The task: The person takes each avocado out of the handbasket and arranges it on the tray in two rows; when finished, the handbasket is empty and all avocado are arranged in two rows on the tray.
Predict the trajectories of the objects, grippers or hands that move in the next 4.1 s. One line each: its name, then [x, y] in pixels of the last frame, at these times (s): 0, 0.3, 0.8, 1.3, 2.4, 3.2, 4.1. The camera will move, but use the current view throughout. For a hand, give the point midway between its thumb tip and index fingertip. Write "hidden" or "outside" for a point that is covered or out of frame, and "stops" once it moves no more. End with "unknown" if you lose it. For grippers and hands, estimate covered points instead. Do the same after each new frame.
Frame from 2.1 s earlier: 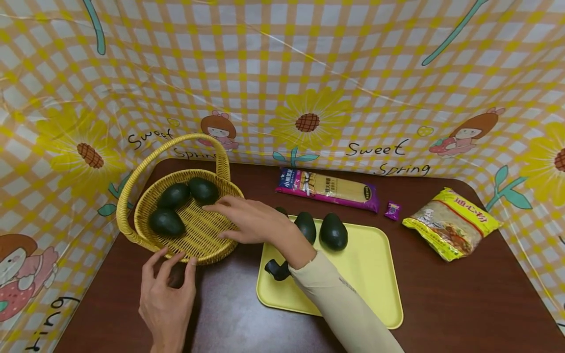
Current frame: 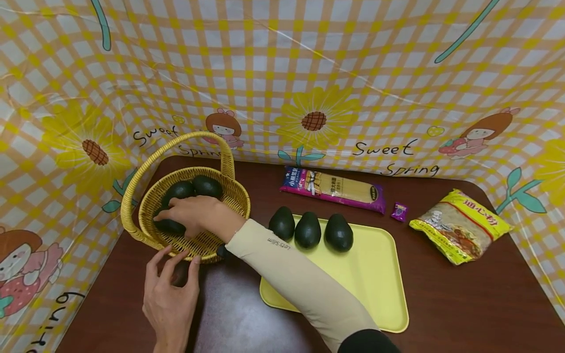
dark green avocado: [171, 223] [171, 223] [173, 225] [172, 225] [177, 225] [190, 220] [207, 220]
right hand: [188, 229] [187, 227] [188, 230] [186, 230] [190, 228] [204, 223] [221, 224]

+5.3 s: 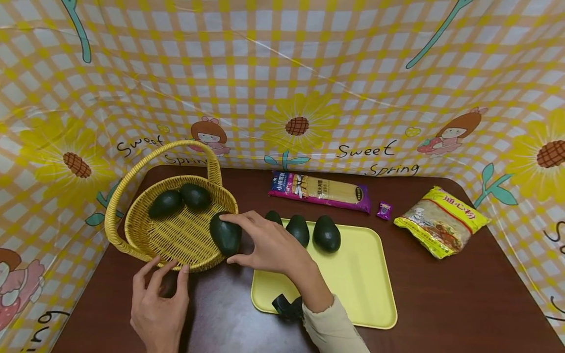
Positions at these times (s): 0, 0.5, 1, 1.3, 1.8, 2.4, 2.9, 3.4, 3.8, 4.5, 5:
dark green avocado: [226, 234] [240, 247] [258, 256] [261, 265] [266, 270] stops
right hand: [241, 238] [254, 250] [271, 259] [275, 266] [279, 271] [280, 271] [281, 270] [278, 264] [274, 255] [250, 232] [231, 227]

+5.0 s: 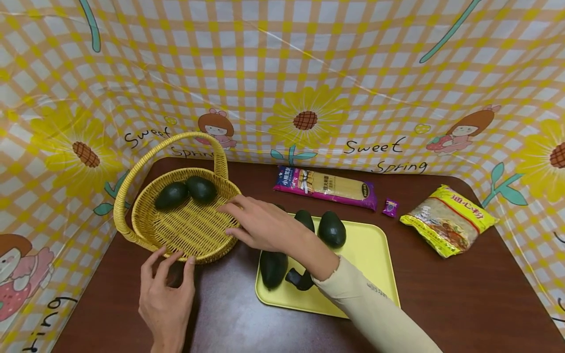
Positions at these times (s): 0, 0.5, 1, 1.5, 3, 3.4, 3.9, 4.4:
right hand: [238, 220] [222, 207] [218, 194] [215, 189] [210, 197] stops

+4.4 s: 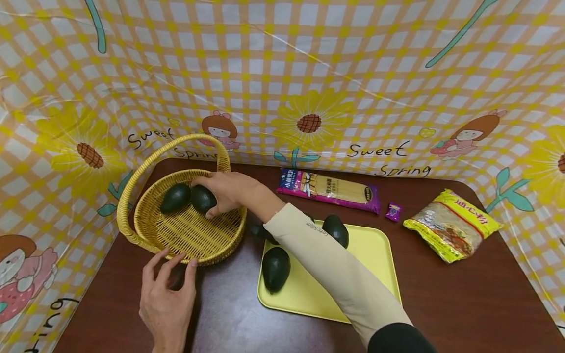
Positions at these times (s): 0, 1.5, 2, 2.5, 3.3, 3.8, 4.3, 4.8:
dark green avocado: [205, 199] [229, 218] [243, 227] [259, 236] [286, 244] [297, 255] [305, 265] [306, 274]
right hand: [217, 200] [240, 219] [250, 227] [266, 234] [295, 245] [305, 253] [313, 262] [314, 272]

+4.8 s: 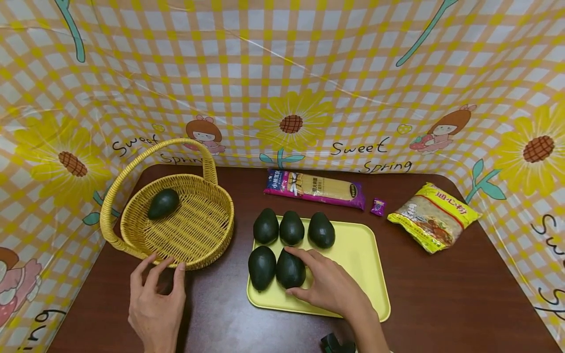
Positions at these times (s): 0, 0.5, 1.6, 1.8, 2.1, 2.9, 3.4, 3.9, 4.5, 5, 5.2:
dark green avocado: [290, 269] [290, 273] [281, 278] stops
right hand: [301, 268] [300, 272] [293, 261] [285, 253] [269, 241] [225, 224] [204, 219] [193, 209] [181, 205] [177, 205] [175, 207]

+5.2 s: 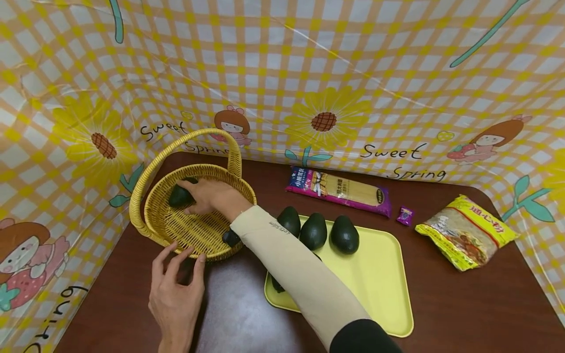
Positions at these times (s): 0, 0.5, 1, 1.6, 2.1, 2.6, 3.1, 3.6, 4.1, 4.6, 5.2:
dark green avocado: [183, 194] [182, 196] [181, 201] [180, 202] [182, 200] [189, 195] [202, 193] [210, 197] [222, 208] [234, 219] [263, 233]
right hand: [197, 197] [194, 200] [193, 206] [191, 205] [195, 203] [202, 197] [212, 195] [221, 199] [230, 209] [243, 220] [271, 233]

